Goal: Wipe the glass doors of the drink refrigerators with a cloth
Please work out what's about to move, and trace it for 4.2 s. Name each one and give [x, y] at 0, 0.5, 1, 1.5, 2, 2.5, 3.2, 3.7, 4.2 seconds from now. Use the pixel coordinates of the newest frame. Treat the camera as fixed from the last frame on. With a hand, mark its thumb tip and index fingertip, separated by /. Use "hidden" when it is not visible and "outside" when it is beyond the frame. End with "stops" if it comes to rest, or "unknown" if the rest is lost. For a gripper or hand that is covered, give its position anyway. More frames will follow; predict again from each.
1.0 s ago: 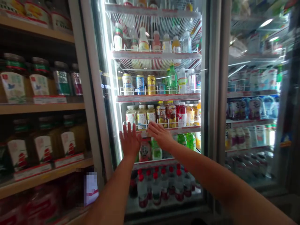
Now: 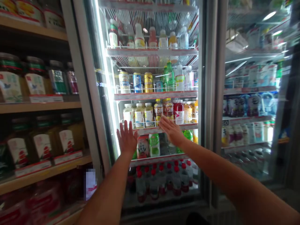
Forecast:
small beige cloth: [162, 122] [176, 128] [193, 119] [168, 122] [137, 128] [162, 118] [190, 123] [184, 118] [147, 126]
right hand: [167, 128]/[157, 121] [183, 131]/[172, 126] [194, 126]/[191, 117] [169, 129]/[165, 120] [141, 132]/[132, 127] [165, 127]/[157, 120] [192, 128]/[187, 120] [184, 126]/[184, 117] [153, 130]/[142, 123]

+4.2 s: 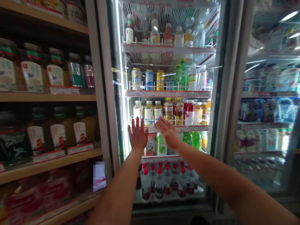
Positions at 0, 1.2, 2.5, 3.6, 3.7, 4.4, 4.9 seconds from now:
small beige cloth: [159, 124] [174, 133] [190, 128] [175, 130] [169, 132] [159, 131] [164, 129]
left hand: [147, 128]/[142, 119] [148, 128]/[142, 118] [152, 139]/[146, 124] [151, 145]/[146, 126] [155, 143]/[150, 127] [166, 139]/[167, 128] [167, 131]/[173, 128]
right hand: [164, 128]/[155, 120] [179, 135]/[169, 129] [192, 135]/[185, 124] [178, 136]/[171, 125] [171, 138]/[165, 129] [183, 127]/[185, 116] [183, 127]/[185, 117]

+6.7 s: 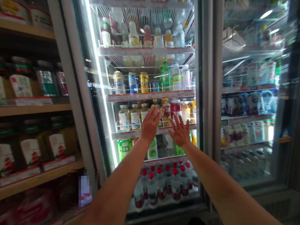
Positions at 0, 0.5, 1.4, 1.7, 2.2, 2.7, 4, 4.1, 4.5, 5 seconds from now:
small beige cloth: [157, 112] [150, 123] [127, 139] [112, 129] [145, 125] [168, 114] [126, 146] [116, 129] [134, 132] [147, 115]
left hand: [157, 123]/[163, 114] [150, 129]/[157, 121] [124, 143]/[130, 134] [113, 136]/[112, 126] [143, 130]/[147, 121] [166, 118]/[173, 112] [121, 149]/[130, 141] [114, 136]/[117, 126] [131, 137]/[136, 126] [145, 124]/[152, 114]

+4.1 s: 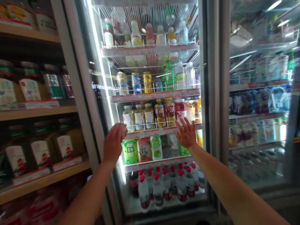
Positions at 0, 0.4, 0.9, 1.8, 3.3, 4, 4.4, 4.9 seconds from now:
small beige cloth: [121, 130] [139, 133] [152, 115] [162, 117] [170, 118] [153, 138] [157, 138] [176, 127]
left hand: [119, 138]/[122, 128] [136, 138]/[141, 127] [150, 125]/[157, 114] [158, 124]/[160, 112] [140, 137]/[135, 127] [139, 137]/[135, 127] unknown
right hand: [177, 131]/[176, 121] [177, 131]/[176, 121] [177, 131]/[177, 121] [179, 127]/[177, 119] [169, 127]/[164, 118] [157, 145]/[148, 142] [161, 144]/[152, 140] [179, 135]/[171, 129]

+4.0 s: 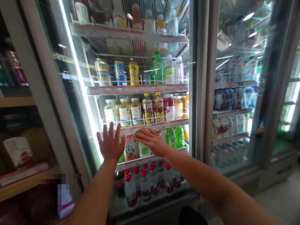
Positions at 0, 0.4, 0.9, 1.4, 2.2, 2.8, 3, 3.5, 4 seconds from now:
small beige cloth: [140, 135] [145, 134] [165, 122] [184, 119] [162, 117] [134, 129] [134, 108] [130, 118] [143, 131]
right hand: [144, 142]/[134, 139] [149, 141]/[139, 137] [167, 131]/[159, 125] [183, 128]/[181, 119] [162, 126]/[155, 119] [136, 132]/[125, 127] [134, 118]/[126, 109] [131, 125]/[122, 119] [146, 136]/[137, 133]

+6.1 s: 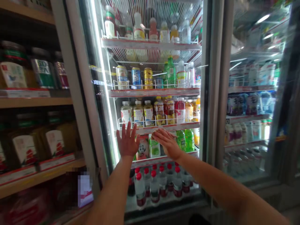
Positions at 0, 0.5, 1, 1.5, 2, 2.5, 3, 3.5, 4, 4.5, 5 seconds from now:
small beige cloth: [159, 135] [146, 109] [151, 127] [166, 128] [196, 117] [186, 115] [158, 122] [143, 133] [154, 125] [182, 118] [196, 128]
right hand: [161, 140]/[151, 135] [147, 119]/[139, 110] [154, 131]/[146, 127] [172, 133]/[163, 129] [199, 125]/[191, 119] [187, 124]/[184, 114] [159, 131]/[152, 122] [145, 137]/[134, 131] [158, 132]/[148, 126] [184, 129]/[177, 121] [197, 134]/[193, 126]

